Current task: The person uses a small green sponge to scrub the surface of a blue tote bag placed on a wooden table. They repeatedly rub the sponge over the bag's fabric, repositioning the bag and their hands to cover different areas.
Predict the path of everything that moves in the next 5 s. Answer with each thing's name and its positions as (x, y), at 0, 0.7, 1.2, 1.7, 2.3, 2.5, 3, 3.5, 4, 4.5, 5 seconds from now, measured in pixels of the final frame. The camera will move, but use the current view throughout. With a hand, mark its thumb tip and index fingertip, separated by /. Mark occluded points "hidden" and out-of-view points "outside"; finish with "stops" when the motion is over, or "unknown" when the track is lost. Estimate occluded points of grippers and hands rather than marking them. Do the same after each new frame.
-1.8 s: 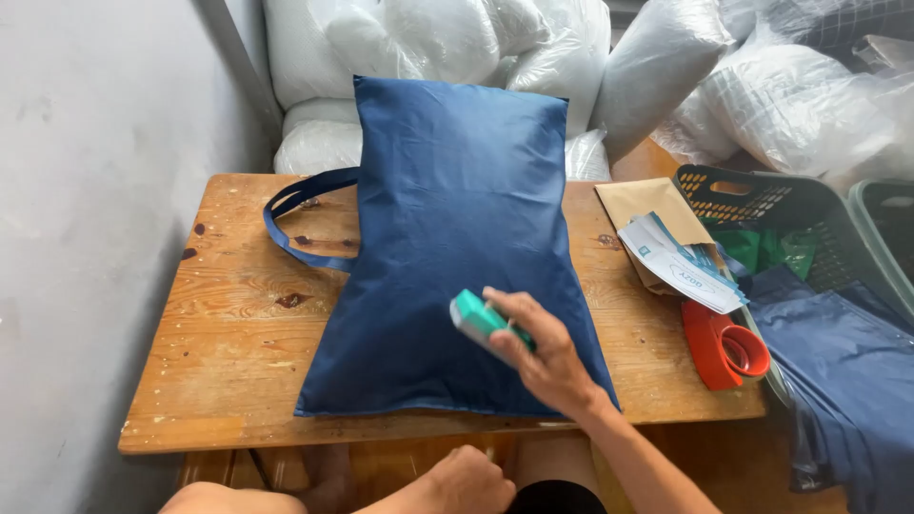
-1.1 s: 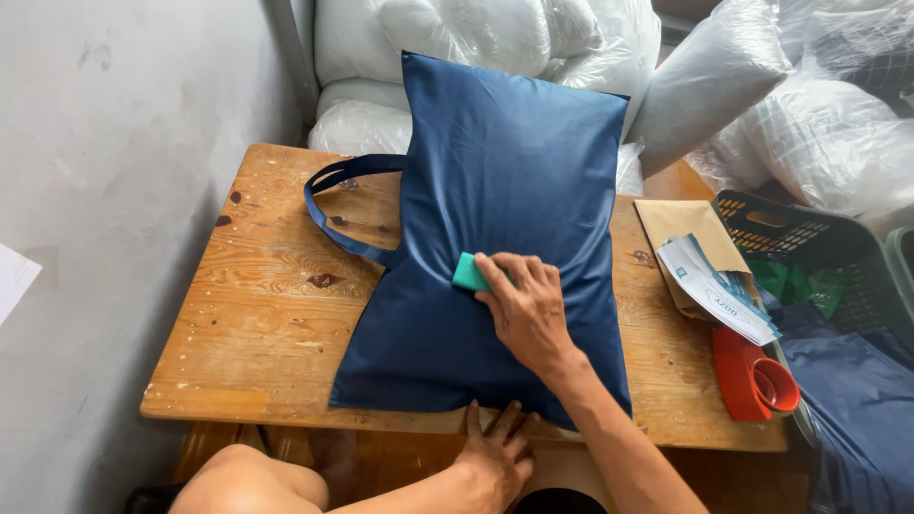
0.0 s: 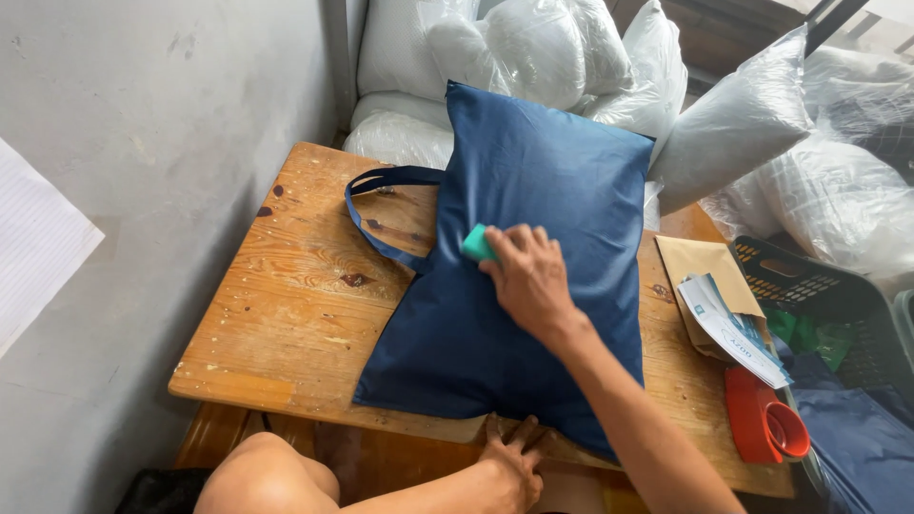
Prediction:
small green scrubbing sponge: (481, 244) (468, 183) (412, 236) (423, 268) (507, 199) (506, 203) (501, 206) (501, 208) (438, 210) (433, 239) (377, 445)
left hand: outside/(535, 487) (535, 510)/(542, 489) outside/(544, 490) (540, 501)/(553, 473) (557, 340)/(527, 340) (419, 292)/(392, 284) (402, 276)/(385, 274) (410, 257)/(410, 259) (408, 252)/(408, 263) (405, 253)/(407, 262) (409, 252)/(400, 264)
right hand: (485, 262)/(487, 235) (472, 197)/(480, 187) (419, 241)/(419, 232) (440, 263)/(438, 261) (508, 209)/(513, 186) (503, 214)/(511, 189) (498, 219)/(508, 192) (500, 221)/(508, 195) (447, 214)/(448, 208) (443, 258)/(439, 235) (388, 442)/(378, 440)

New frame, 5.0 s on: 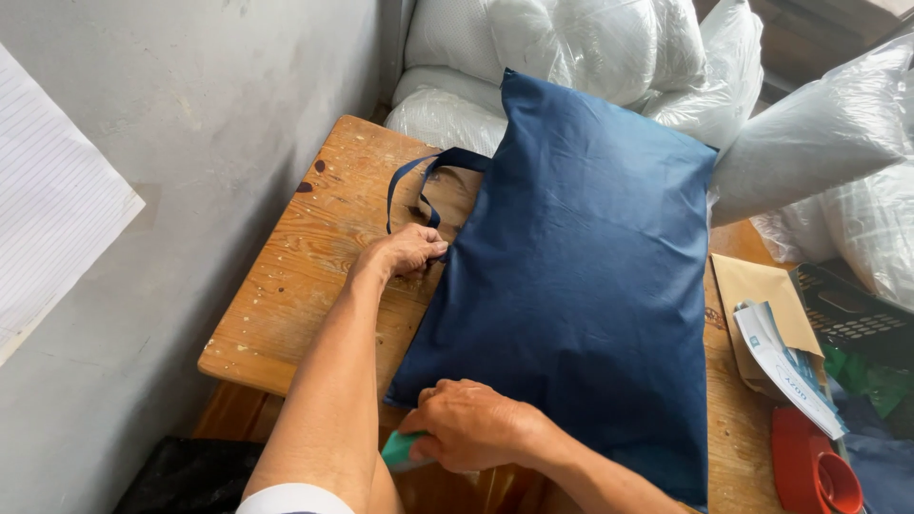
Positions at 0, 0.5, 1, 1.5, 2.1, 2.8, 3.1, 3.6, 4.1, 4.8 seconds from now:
small green scrubbing sponge: (403, 451) (505, 195) (423, 372) (395, 446) (518, 208) (415, 406) (486, 401) (545, 233) (512, 418) (592, 212)
left hand: (447, 243)/(437, 256) (448, 244)/(436, 256) (437, 261)/(424, 274) (436, 255)/(421, 269) (431, 259)/(430, 268) (437, 251)/(424, 253) (510, 200)/(510, 202) (560, 158)/(559, 137) (590, 188)/(578, 176) (596, 183)/(578, 162)
right hand: (415, 450)/(403, 444) (518, 207)/(518, 194) (430, 395)/(431, 363) (400, 469)/(389, 428) (526, 224)/(523, 196) (421, 427)/(427, 394) (498, 422)/(488, 379) (556, 251)/(552, 219) (517, 433)/(512, 398) (595, 228)/(599, 199)

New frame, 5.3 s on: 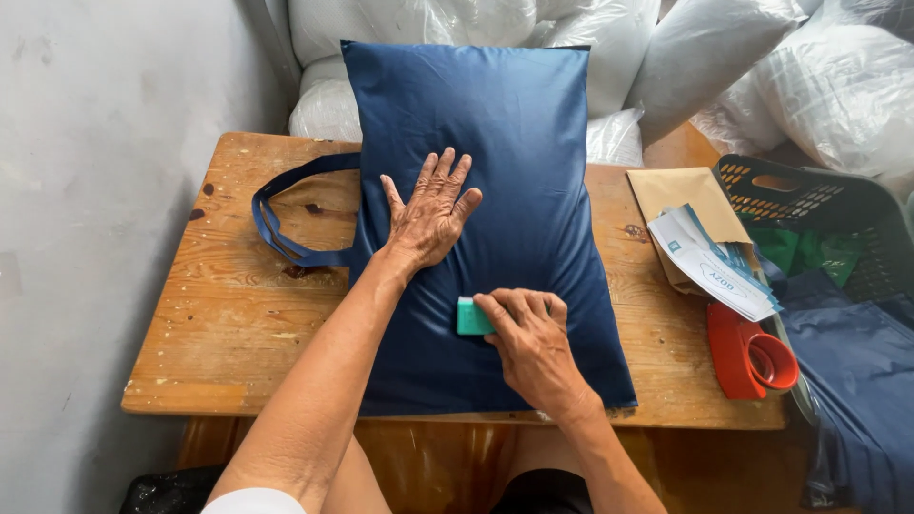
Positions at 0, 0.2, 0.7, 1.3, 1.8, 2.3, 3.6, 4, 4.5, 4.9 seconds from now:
small green scrubbing sponge: (476, 317) (478, 364) (506, 336) (521, 265) (530, 383) (586, 245) (595, 377) (572, 175) (574, 211) (577, 381)
left hand: (480, 190)/(470, 158) (487, 199)/(470, 158) (488, 201)/(485, 164) (485, 207)/(484, 173) (508, 210)/(489, 165) (539, 234)/(526, 182) (551, 246)/(539, 180) (554, 238)/(532, 185) (558, 164)/(549, 156) (555, 183)/(553, 151)
right hand: (484, 332)/(475, 294) (486, 378)/(475, 343) (522, 354)/(508, 322) (527, 279)/(522, 245) (551, 397)/(526, 368) (596, 271)/(589, 227) (607, 393)/(590, 353) (573, 189)/(569, 150) (575, 228)/(565, 191) (585, 396)/(569, 362)

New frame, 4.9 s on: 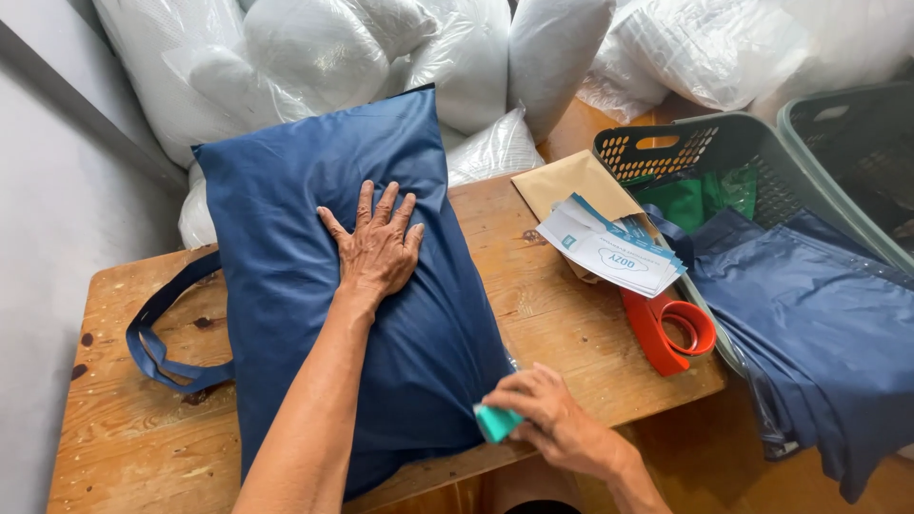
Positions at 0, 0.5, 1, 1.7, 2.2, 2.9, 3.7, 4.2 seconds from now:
small green scrubbing sponge: (498, 421) (509, 247) (476, 295) (395, 237) (482, 404) (527, 505) (518, 363) (450, 234)
left hand: (421, 227)/(415, 195) (413, 227)/(401, 194) (406, 225)/(399, 193) (340, 208)/(358, 176) (383, 210)/(375, 182) (414, 317)/(377, 254) (415, 316)/(384, 250) (422, 319)/(385, 256)
right hand: (512, 433)/(483, 405) (511, 259)/(509, 218) (481, 314)/(467, 279) (398, 250)/(385, 217) (494, 416)/(468, 389) outside/(511, 460) (518, 364)/(529, 315) (448, 242)/(451, 218)

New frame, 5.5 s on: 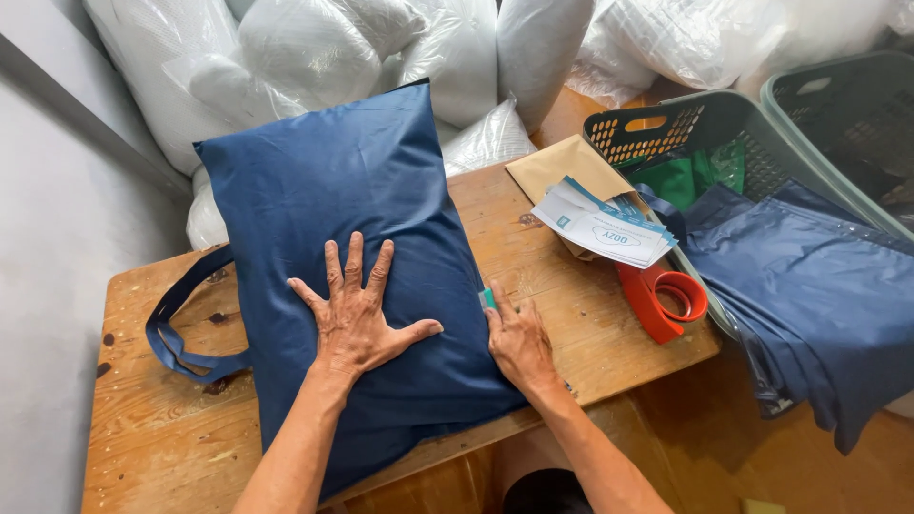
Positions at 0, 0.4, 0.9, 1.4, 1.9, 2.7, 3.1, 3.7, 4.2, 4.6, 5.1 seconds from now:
small green scrubbing sponge: (488, 300) (559, 346) (567, 359) (474, 423) (409, 412) (394, 467) (312, 404) (358, 400) (394, 397) (422, 395) (461, 361)
stuffed blue tote bag: (360, 283) (360, 283) (360, 283) (360, 283) (360, 283) (360, 283) (360, 283) (360, 283) (360, 283) (367, 285) (373, 295)
left hand: (440, 326)/(391, 243) (436, 324)/(385, 238) (438, 319)/(386, 236) (438, 321)/(388, 240) (437, 317)/(386, 239) (432, 324)/(380, 240) (378, 333)/(320, 242) (381, 335)/(319, 243) (377, 332)/(312, 243) (240, 286)/(244, 291) (304, 353)/(299, 386)
right hand: (491, 310)/(493, 280) (546, 362)/(553, 327) (566, 376)/(569, 333) (491, 429)/(465, 410) (412, 424)/(401, 393) (406, 483)/(384, 452) (317, 428)/(307, 386) (281, 419)/(288, 428) outside (420, 408)/(425, 366) (463, 369)/(462, 339)

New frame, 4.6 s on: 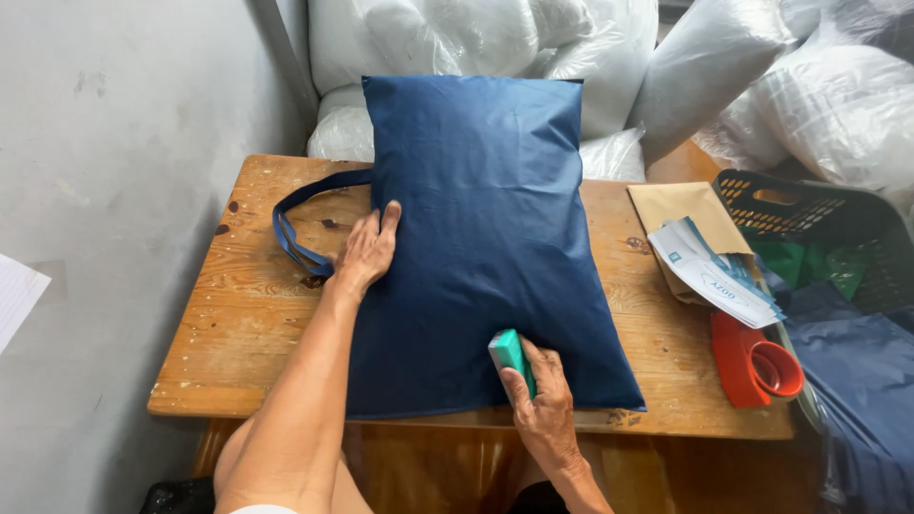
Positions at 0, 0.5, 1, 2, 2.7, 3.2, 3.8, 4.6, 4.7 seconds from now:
small green scrubbing sponge: (511, 360) (547, 346) (624, 248) (605, 274) (602, 346) (634, 355) (656, 327) (659, 333) (638, 308)
stuffed blue tote bag: (478, 246) (488, 257) (471, 252) (498, 249) stops
left hand: (394, 201)/(374, 209) (424, 281)/(393, 310) outside/(553, 481) (401, 277)/(317, 176) (492, 269)/(480, 198) stops
right hand: (509, 370)/(520, 336) (548, 353)/(553, 327) (624, 261)/(630, 231) (596, 293)/(616, 254) (607, 364)/(599, 324) (628, 370)/(639, 342) (644, 329)/(663, 308) (646, 333)/(692, 304) (622, 311)/(667, 277)

